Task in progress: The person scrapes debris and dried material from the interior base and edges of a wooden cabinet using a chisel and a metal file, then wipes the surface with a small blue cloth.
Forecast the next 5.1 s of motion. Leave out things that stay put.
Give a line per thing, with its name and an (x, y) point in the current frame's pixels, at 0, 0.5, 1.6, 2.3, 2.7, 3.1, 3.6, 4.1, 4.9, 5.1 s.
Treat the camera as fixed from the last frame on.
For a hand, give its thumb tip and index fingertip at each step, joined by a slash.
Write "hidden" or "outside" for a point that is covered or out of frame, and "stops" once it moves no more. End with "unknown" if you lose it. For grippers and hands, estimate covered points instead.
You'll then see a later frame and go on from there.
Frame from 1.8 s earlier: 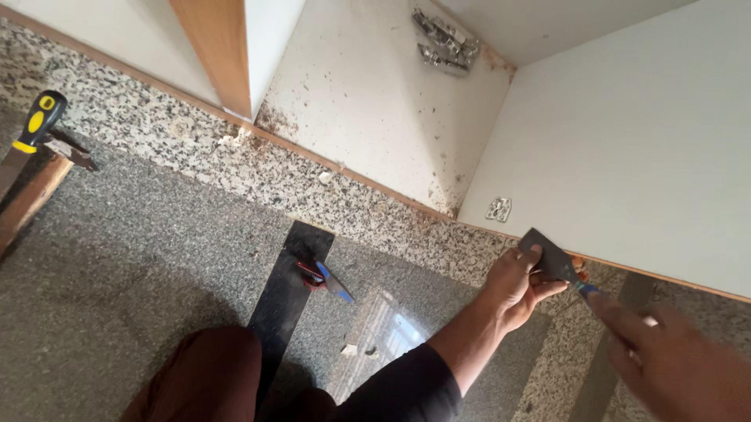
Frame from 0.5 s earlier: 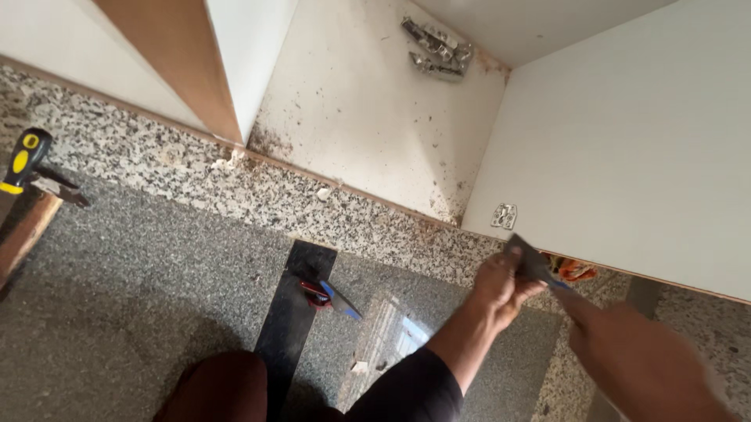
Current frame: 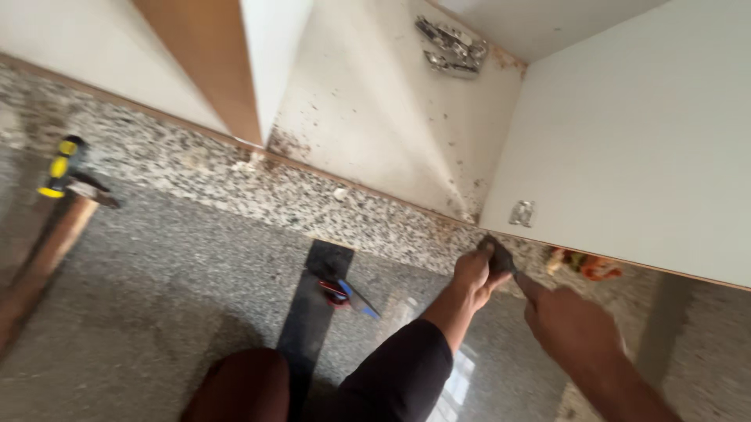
wide chisel with blue collar: (515, 274) (417, 314) (443, 276) (446, 271) (449, 274) stops
left hand: (492, 244)/(500, 250) (436, 314)/(429, 313) (442, 309)/(450, 275) (450, 301)/(447, 271) (443, 306)/(444, 273) (450, 302)/(451, 266) (452, 301)/(451, 268) (454, 301)/(457, 268) (457, 297)/(461, 263) (457, 296)/(459, 264)
right hand: (535, 311)/(525, 280) (421, 349)/(423, 333) (467, 245)/(456, 244) (471, 230)/(461, 234) (469, 240)/(460, 246) (473, 235)/(459, 240) (471, 236)/(460, 237) (475, 233)/(463, 243) (478, 233)/(464, 239) (482, 232)/(468, 240)

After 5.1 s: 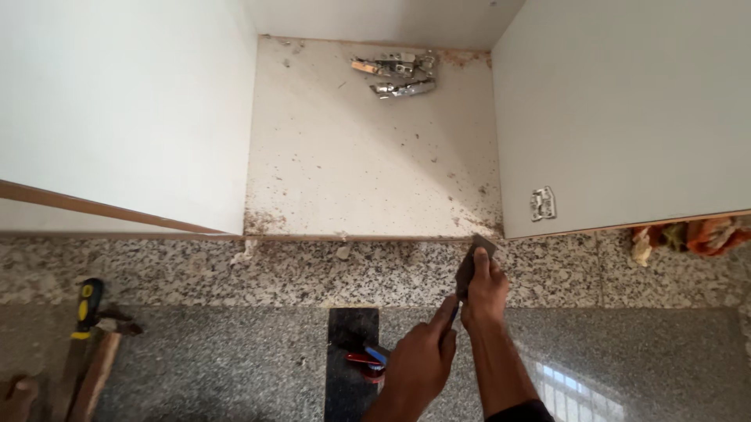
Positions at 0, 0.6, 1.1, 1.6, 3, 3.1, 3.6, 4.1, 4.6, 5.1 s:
wide chisel with blue collar: (459, 300) (438, 297) (441, 298) (444, 294) (451, 304) (455, 299) (454, 291) (457, 288) (459, 285) (413, 288)
left hand: (457, 326)/(452, 289) (433, 331)/(429, 292) (436, 334)/(432, 299) (438, 330)/(436, 292) (446, 334)/(444, 297) (446, 331)/(443, 294) (444, 327)/(443, 289) (447, 326)/(447, 291) (448, 316)/(450, 280) (410, 329)/(404, 292)
right hand: (484, 245)/(474, 258) (460, 252)/(451, 259) (461, 252)/(452, 257) (466, 250)/(457, 259) (476, 253)/(468, 263) (476, 252)/(468, 262) (479, 249)/(469, 258) (483, 247)/(473, 256) (487, 239)/(478, 250) (488, 241)/(482, 252)

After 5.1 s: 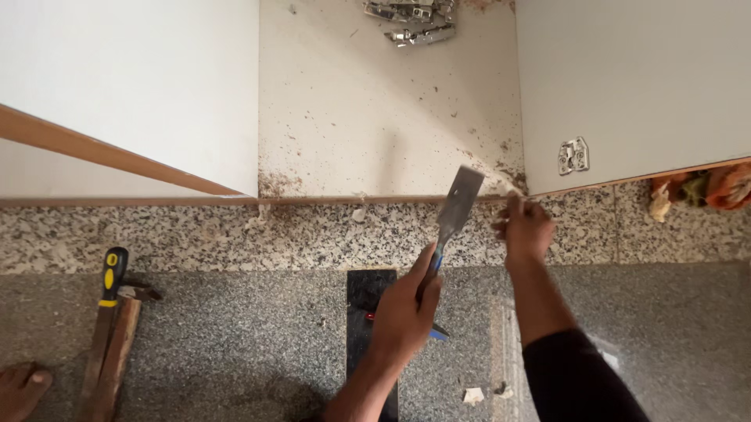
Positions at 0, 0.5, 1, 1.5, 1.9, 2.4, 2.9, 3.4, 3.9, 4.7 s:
wide chisel with blue collar: (440, 244) (412, 284) (463, 242) (455, 238) (454, 242) (459, 245) (460, 237) (307, 316) (333, 286) (437, 295)
metal file with black and yellow handle: (101, 335) (101, 335) (101, 335) (101, 335) (101, 335) (101, 335) (101, 335) (101, 335) (101, 335) (76, 341)
left hand: (438, 285)/(430, 248) (411, 323)/(399, 285) (456, 271)/(463, 240) (449, 265)/(457, 229) (449, 264)/(457, 229) (452, 263)/(460, 230) (450, 265)/(455, 227) (307, 347)/(287, 327) (332, 325)/(327, 305) (74, 291)/(71, 304)
right hand: (516, 198)/(508, 209) (517, 216)/(514, 217) (491, 218)/(478, 222) (488, 216)/(477, 221) (489, 215)/(480, 219) (496, 214)/(485, 218) (502, 213)/(487, 218) (460, 229)/(494, 190) (381, 303)/(374, 289) (425, 314)/(432, 297)

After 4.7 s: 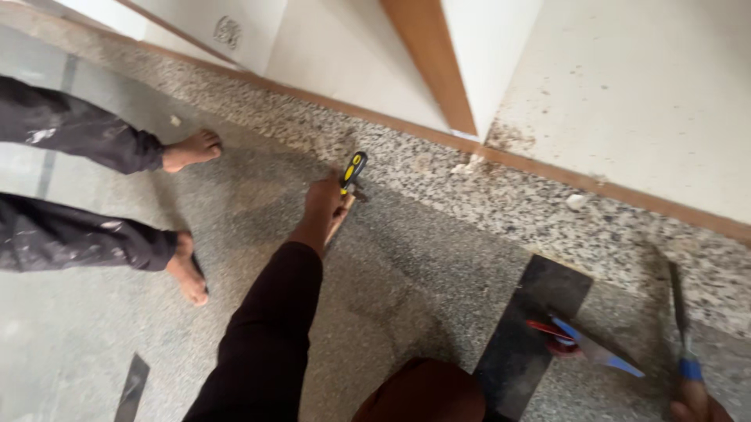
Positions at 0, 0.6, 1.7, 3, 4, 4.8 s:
wide chisel with blue collar: (685, 346) (660, 347) (623, 290) stops
metal file with black and yellow handle: (336, 211) (318, 325) (489, 179) (459, 166) (458, 150) (388, 303)
left hand: (346, 176)/(342, 184) (328, 344)/(315, 300) (474, 204)/(489, 173) (449, 185)/(463, 157) (446, 174)/(458, 143) (386, 319)/(379, 303)
right hand: (654, 356)/(677, 343) (608, 363)/(633, 341) (550, 160)/(563, 110) (532, 160)/(546, 107) (517, 141)/(533, 90) (462, 149)/(467, 140)

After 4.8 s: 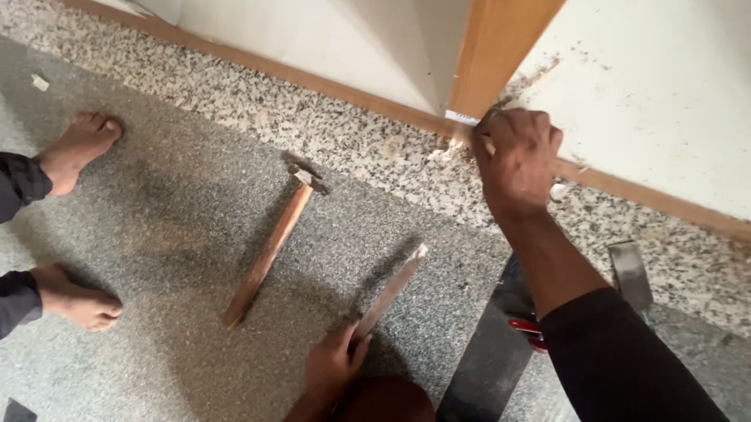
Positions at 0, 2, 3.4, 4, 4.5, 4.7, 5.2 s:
wide chisel with blue collar: (636, 293) (636, 293) (594, 270) (590, 275) (594, 275) (587, 266) (580, 281)
metal file with black and yellow handle: (371, 319) (380, 299) (411, 349) stops
left hand: (368, 335)/(358, 317) (414, 301)/(407, 280) (577, 204)/(578, 218) (574, 199)/(575, 213) (576, 201)/(575, 214) (575, 200)/(573, 215) (571, 197)/(570, 212)
right hand: (471, 145)/(479, 135) (684, 347)/(713, 345) (602, 332)/(597, 297) (593, 322)/(594, 286) (598, 320)/(601, 278) (587, 317)/(588, 280) (578, 316)/(577, 282)

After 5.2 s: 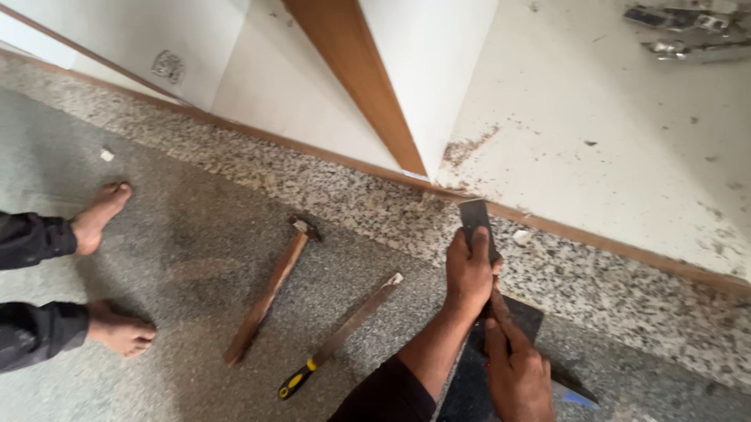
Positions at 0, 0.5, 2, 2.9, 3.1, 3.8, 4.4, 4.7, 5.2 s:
wide chisel with blue collar: (489, 285) (491, 283) (485, 265) (481, 258) (479, 259) (475, 262) (468, 256) (473, 256) (529, 256)
left hand: (482, 222)/(486, 235) (482, 222)/(487, 235) (472, 218)/(481, 229) (466, 215)/(472, 230) (468, 215)/(476, 228) (464, 208)/(471, 220) (460, 210)/(467, 221) (459, 206)/(467, 215) (496, 218)/(510, 233)
right hand: (491, 314)/(496, 290) (491, 310)/(495, 284) (494, 304)/(499, 281) (488, 306)/(492, 287) (482, 300)/(489, 279) (475, 297)/(483, 277) (473, 298)/(478, 285) (475, 295)/(481, 271) (548, 295)/(544, 268)

